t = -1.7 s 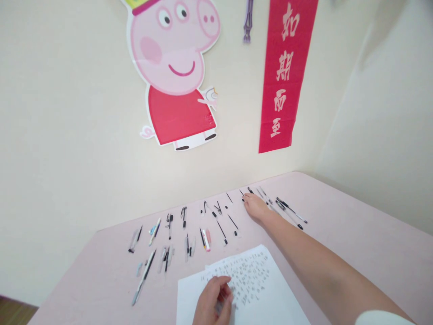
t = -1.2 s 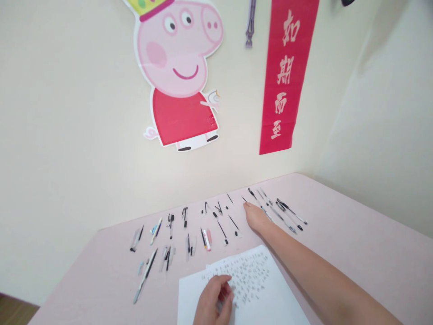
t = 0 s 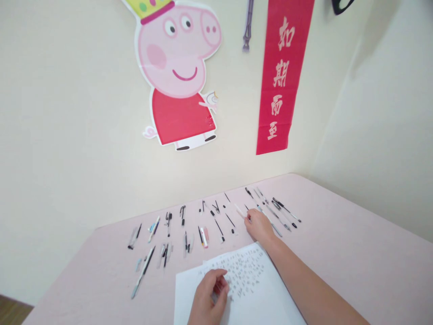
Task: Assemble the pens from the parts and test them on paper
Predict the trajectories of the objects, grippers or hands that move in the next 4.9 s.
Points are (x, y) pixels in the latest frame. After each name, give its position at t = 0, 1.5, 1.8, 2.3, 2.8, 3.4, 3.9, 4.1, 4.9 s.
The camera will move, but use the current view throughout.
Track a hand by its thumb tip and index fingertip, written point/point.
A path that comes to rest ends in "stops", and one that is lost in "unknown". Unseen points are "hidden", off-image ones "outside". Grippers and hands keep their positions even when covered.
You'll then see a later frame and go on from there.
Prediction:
clear pen barrel: (240, 212) (219, 285) (220, 285) (217, 277) (199, 257) (193, 263) (192, 265) (193, 261) (203, 262)
black ink refill: (248, 209) (248, 209) (248, 209) (251, 210) (231, 224) (225, 249) (224, 252) (214, 256) (202, 263)
left hand: (227, 287)/(227, 276) (210, 265)/(212, 276) (209, 265)/(212, 277) (204, 263)/(209, 265) (195, 264)/(197, 256) (193, 265)/(194, 256) (195, 263)/(197, 257) (197, 263)/(197, 257) (207, 265)/(207, 263)
right hand: (247, 218)/(248, 220) (259, 225)/(257, 224) (258, 224)/(259, 225) (260, 224)/(260, 226) (242, 237)/(244, 238) (245, 251)/(247, 249) (244, 246)/(245, 243) (241, 251)/(240, 250) (225, 266)/(221, 256)

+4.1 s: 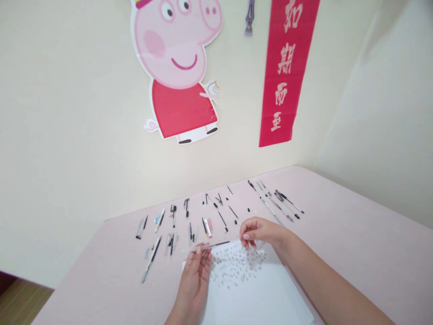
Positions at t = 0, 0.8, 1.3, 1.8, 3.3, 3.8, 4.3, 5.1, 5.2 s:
clear pen barrel: (198, 249) (208, 251) (206, 251) (206, 250) (198, 248) stops
black ink refill: (219, 244) (206, 251) (205, 251) (205, 250) (197, 249) stops
small black pen end plug: (248, 209) (248, 209) (248, 209) hidden (226, 230) (219, 242) stops
left hand: (201, 251)/(202, 246) (212, 253)/(212, 251) (210, 253)/(209, 250) (210, 253)/(210, 250) (203, 253)/(203, 247) stops
right hand: (244, 239)/(244, 239) (229, 253)/(225, 245) (240, 222)/(238, 222) (249, 219)/(242, 215) (226, 233)/(227, 235) (218, 243)/(220, 241) (218, 244)/(220, 242) stops

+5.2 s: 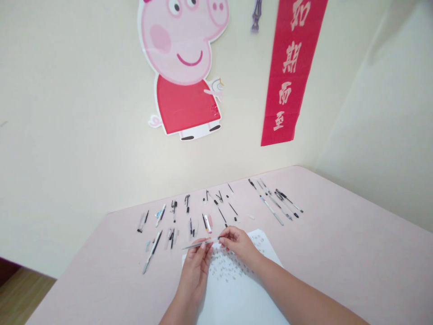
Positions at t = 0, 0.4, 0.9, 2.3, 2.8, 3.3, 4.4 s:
right hand: (219, 240)/(221, 239) (219, 241)/(221, 240) (219, 240)/(222, 241) (220, 235)/(224, 249) stops

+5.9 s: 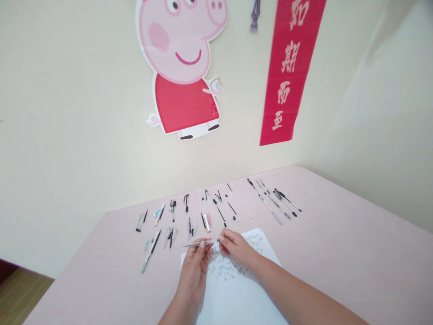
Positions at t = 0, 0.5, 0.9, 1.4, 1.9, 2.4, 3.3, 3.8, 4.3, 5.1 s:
clear pen barrel: (199, 244) (200, 244) (201, 244) (202, 243) (213, 265) (224, 261) (231, 238) (221, 246) stops
black ink refill: (198, 245) (199, 245) (200, 245) (200, 244) (213, 263) (223, 260) (229, 238) (220, 248) stops
small black pen end plug: (218, 239) (219, 239) (220, 240) (219, 241) (219, 284) (234, 280) (243, 230) (226, 235) (232, 234) (235, 230)
left hand: (204, 243)/(204, 240) (201, 242)/(204, 240) (202, 243)/(205, 241) (201, 242)/(203, 241) (212, 247)/(215, 262) (214, 248)/(218, 263) (189, 258)/(193, 250) (192, 260)/(197, 253) stops
right hand: (219, 237)/(222, 245) (218, 236)/(223, 247) (218, 235)/(224, 249) (221, 234)/(222, 246) (220, 253)/(205, 243) (218, 251)/(209, 248) (219, 237)/(218, 244) (212, 254)/(215, 256) (211, 262)/(212, 265) (212, 258)/(215, 260)

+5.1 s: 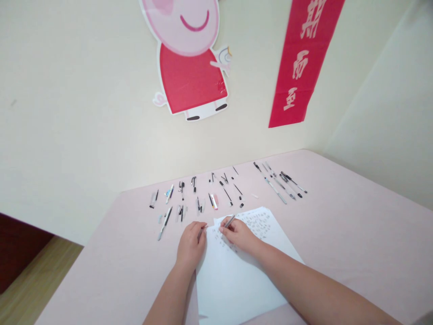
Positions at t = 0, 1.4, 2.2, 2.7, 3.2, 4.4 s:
clear pen barrel: (230, 221) (246, 212) (239, 221) (237, 226) stops
black ink refill: (229, 223) (245, 214) (238, 222) (235, 227) stops
small black pen end plug: (242, 206) (257, 200) (250, 210) (245, 217) stops
white paper with scribbles: (242, 261) (251, 259) (261, 259) stops
left hand: (204, 230)/(208, 227) (209, 232)/(214, 230) (210, 241)/(222, 238) (213, 246)/(229, 244) stops
right hand: (220, 229)/(222, 231) (239, 223)/(237, 222) (231, 234)/(228, 233) (232, 235)/(229, 236) stops

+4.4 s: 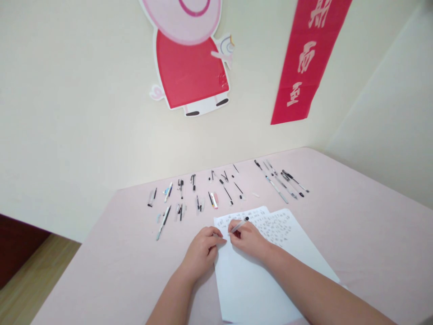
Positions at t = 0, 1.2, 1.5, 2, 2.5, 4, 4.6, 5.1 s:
clear pen barrel: (238, 226) (241, 223) (241, 223) (241, 223) (258, 208) (258, 213) (256, 206) (251, 208)
black ink refill: (237, 227) (240, 224) (239, 224) (239, 224) (258, 207) (257, 212) (255, 207) (250, 208)
small black pen end plug: (246, 218) (251, 215) (250, 214) (250, 215) (257, 221) (271, 222) (273, 204) (267, 204)
clear pen cap: (256, 194) (256, 194) (256, 194) (256, 194) hidden (229, 212) stops
left hand: (212, 248)/(229, 244) (212, 248)/(229, 244) (212, 248)/(229, 244) (212, 248)/(229, 244) (212, 247)/(228, 245) (232, 212)/(233, 209) (228, 214)/(230, 211) (231, 216)/(235, 212)
right hand: (234, 235)/(230, 237) (237, 234)/(232, 234) (237, 234)/(233, 235) (235, 232)/(231, 234) (254, 203)/(248, 196) (244, 210)/(237, 204) (244, 206)/(243, 208) (240, 210)/(241, 211)

